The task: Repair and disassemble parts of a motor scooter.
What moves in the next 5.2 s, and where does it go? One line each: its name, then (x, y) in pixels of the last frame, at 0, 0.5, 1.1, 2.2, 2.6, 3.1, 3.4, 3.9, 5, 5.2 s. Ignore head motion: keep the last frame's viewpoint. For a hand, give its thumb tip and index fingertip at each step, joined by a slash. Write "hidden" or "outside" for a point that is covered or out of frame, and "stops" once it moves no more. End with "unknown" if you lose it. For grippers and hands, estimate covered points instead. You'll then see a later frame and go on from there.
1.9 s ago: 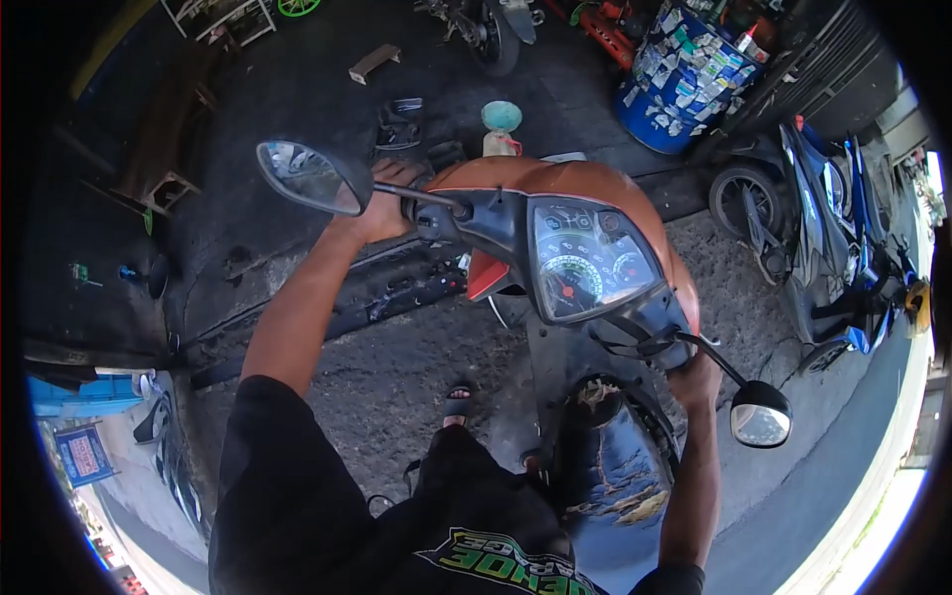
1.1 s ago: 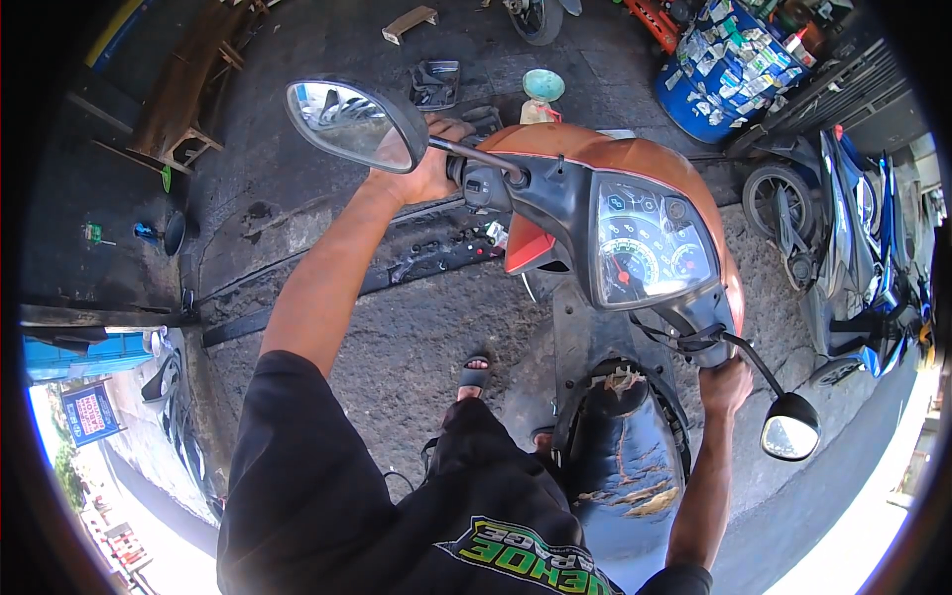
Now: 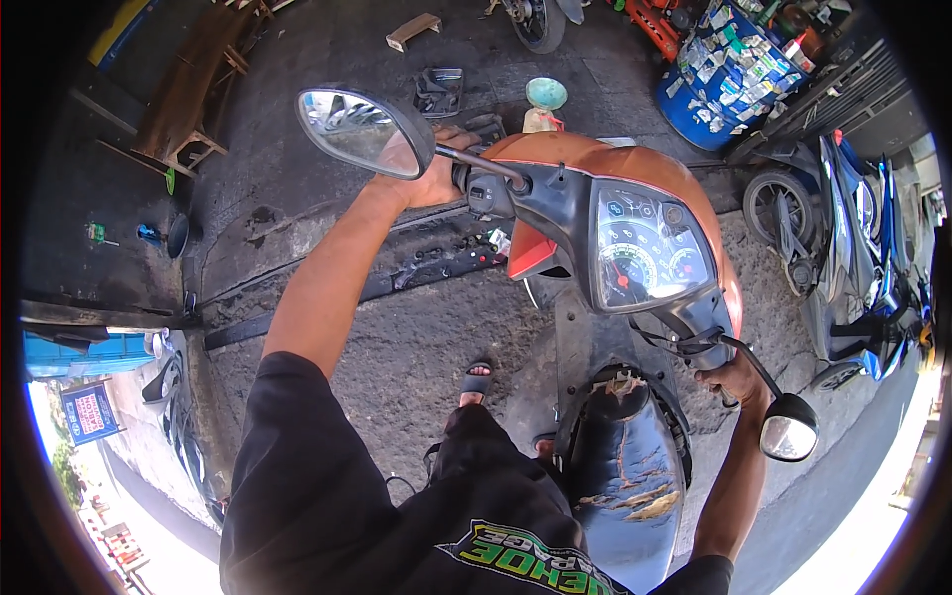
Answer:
orange motor scooter: (604, 324) (604, 324) (605, 324) (611, 328) (608, 328) (608, 329) (608, 328) (612, 328) (688, 324) (686, 330)
left hand: (469, 189)/(472, 138) (461, 189)/(473, 137) (465, 188)/(470, 137) (453, 182)/(471, 135) (451, 183)/(467, 136) (464, 187)/(469, 137) (462, 185)/(468, 134) (451, 185)/(471, 137) (601, 164)/(613, 110) (585, 160)/(596, 110)
right hand: (697, 378)/(701, 350) (711, 364)/(726, 342) (713, 363)/(728, 350) (696, 380)/(697, 348) (696, 378)/(703, 348) (707, 365)/(724, 343) (710, 366)/(729, 347) (699, 374)/(705, 345) (746, 348)/(753, 339) (744, 355)/(748, 349)

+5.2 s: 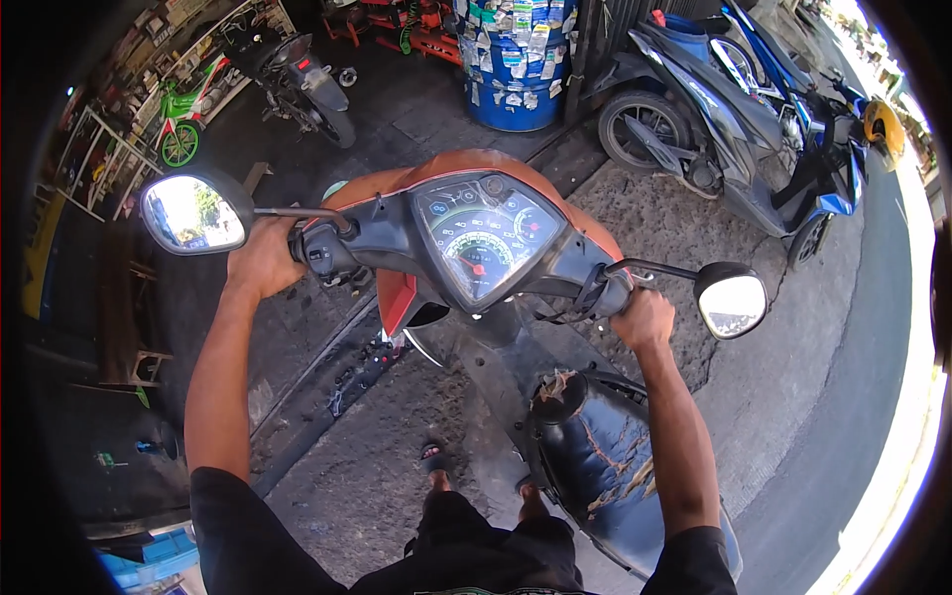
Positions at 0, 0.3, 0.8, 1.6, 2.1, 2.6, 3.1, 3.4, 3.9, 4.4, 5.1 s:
orange motor scooter: (503, 339) (503, 335) (492, 342) (495, 349) (500, 346) (495, 343) (509, 347) (534, 350) (522, 346) stops
torn black scooter seat: (607, 469) (607, 469) (607, 469) (629, 480) (610, 481) (618, 479) (645, 488) stops
key with plush charm and lanyard: hidden hidden hidden hidden (500, 288) (500, 288) (488, 309) (510, 357) (560, 468) (584, 499) (567, 477)
left hand: (300, 266)/(296, 217) (304, 258)/(306, 215) (293, 274)/(301, 232) (269, 258)/(269, 224) (275, 243)/(278, 198) (288, 255)/(287, 211) (298, 264)/(294, 218) (312, 270)/(300, 228) (611, 301)/(606, 268) (602, 272)/(598, 263) (618, 222)/(607, 237)
right hand: (625, 311)/(632, 301) (624, 313)/(631, 289) (604, 319)/(610, 292) (658, 476)/(673, 472) (719, 576)/(711, 577) (713, 536)/(718, 536) (491, 292)/(499, 297) (505, 295)/(511, 296) (560, 477)/(566, 465) (585, 524)/(597, 513) (584, 511)/(594, 498)

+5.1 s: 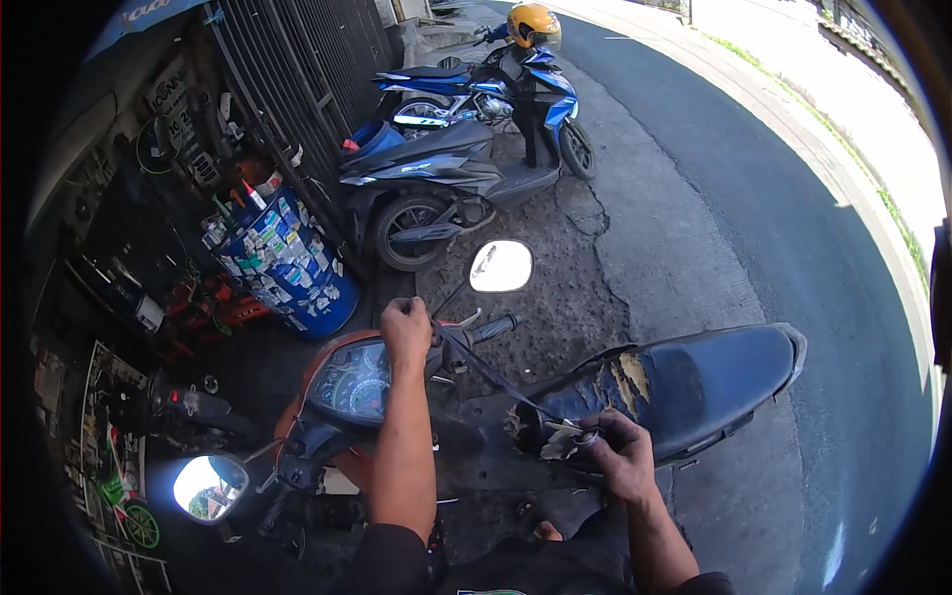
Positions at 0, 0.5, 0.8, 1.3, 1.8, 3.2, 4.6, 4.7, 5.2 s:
torn black scooter seat: (654, 394) (654, 394) (654, 394) (674, 362) (686, 356) (711, 386) (755, 374) (757, 374) (786, 378)
key with plush charm and lanyard: (565, 440) (610, 400) (718, 493) (740, 419) (732, 404) hidden (736, 410) stops
left hand: (420, 299)/(426, 313) (645, 240)/(636, 239) (769, 381)/(769, 369) (783, 355)/(781, 333) (782, 348)/(779, 324) (776, 361)/(777, 340) (785, 352)/(781, 326) (785, 351)/(781, 325) (801, 370)/(801, 343)
right hand: (591, 439)/(587, 426) (644, 418)/(637, 406) (732, 514)/(730, 510) (742, 420)/(734, 421) (736, 405)/(726, 408) (730, 421)/(727, 418) (738, 413)/(738, 409) stops

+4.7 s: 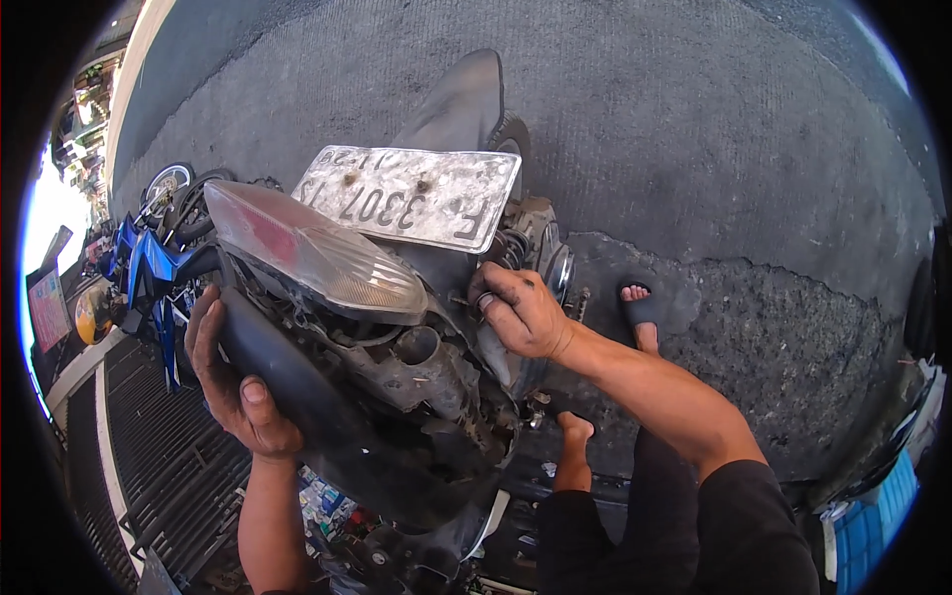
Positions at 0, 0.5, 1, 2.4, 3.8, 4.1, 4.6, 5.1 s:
torn black scooter seat: (335, 416) (328, 420) (328, 420) (307, 474) outside stops
key with plush charm and lanyard: (485, 300) (480, 307) (487, 318) (515, 315) outside outside (237, 590) (313, 509)
left hand: (248, 385)/(211, 299) (271, 479)/(194, 385) (287, 527)/(199, 379) (295, 358)/(232, 335) outside outside (285, 586)/(288, 581) (284, 549)/(285, 546)
right hand: (485, 303)/(477, 298) (487, 301)/(477, 301) (487, 337)/(472, 300) (508, 307)/(518, 301) outside outside (210, 540)/(214, 540) (311, 457)/(312, 455)

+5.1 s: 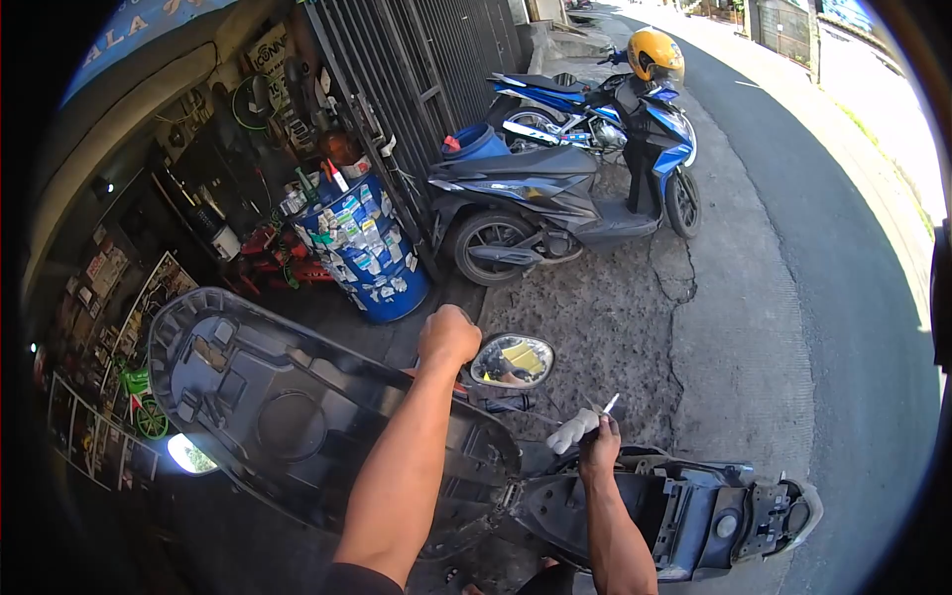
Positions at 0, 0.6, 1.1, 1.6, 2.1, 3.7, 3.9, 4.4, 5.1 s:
torn black scooter seat: (312, 424) (312, 424) (351, 340) (661, 432) (677, 435) hidden hidden hidden hidden
key with plush charm and lanyard: (577, 428) (557, 411) (540, 397) (540, 397) (540, 397) hidden hidden hidden hidden
left hand: (470, 326)/(461, 317) (329, 558)/(306, 527) (422, 540)/(395, 503) (641, 471)/(664, 420) (670, 468)/(689, 413) outside outside outside (300, 522)/(303, 524)
right hand: (603, 414)/(596, 407) (658, 505)/(678, 482) (656, 473)/(661, 473) (656, 455)/(657, 444) (688, 483)/(682, 452) (480, 583)/(482, 580) (438, 567)/(442, 563) (332, 508)/(339, 509) (322, 518)/(326, 518)

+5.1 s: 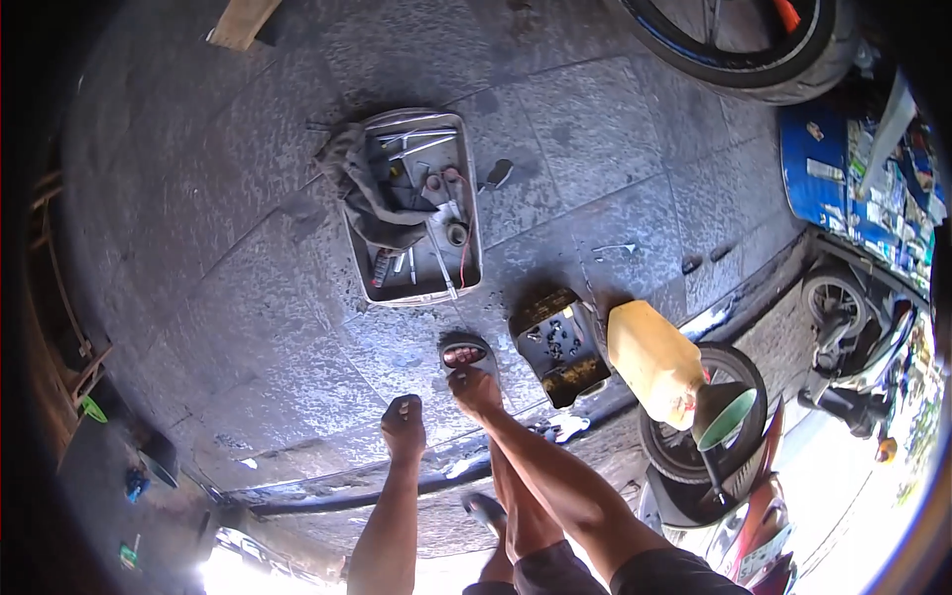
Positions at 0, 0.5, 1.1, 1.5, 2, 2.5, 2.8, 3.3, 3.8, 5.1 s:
small metal sockets and bits: hidden hidden (553, 375) (520, 423) (466, 430) (435, 441) (358, 368) (272, 336) (282, 398) (353, 544)
dark grey rag: (364, 190) (364, 190) (364, 190) (364, 190) (364, 190) (364, 190) (364, 190) (369, 180) (396, 372) (428, 433)
left hand: (411, 399)/(412, 400) (357, 245)/(332, 249) (368, 250)/(358, 249) (499, 415)/(523, 380) (452, 420)/(480, 416) (416, 421)/(469, 409) (333, 345)/(357, 357) (246, 318)/(276, 326) (242, 374)/(291, 388) (322, 497)/(353, 524)
right hand: (451, 379)/(455, 375) (494, 391)/(498, 389) (559, 375)/(555, 377) (544, 417)/(519, 434) (495, 426)/(459, 449) (466, 432)/(428, 455) (423, 371)/(420, 402) (389, 226)/(404, 217) (378, 372)/(404, 322) (399, 539)/(410, 523)

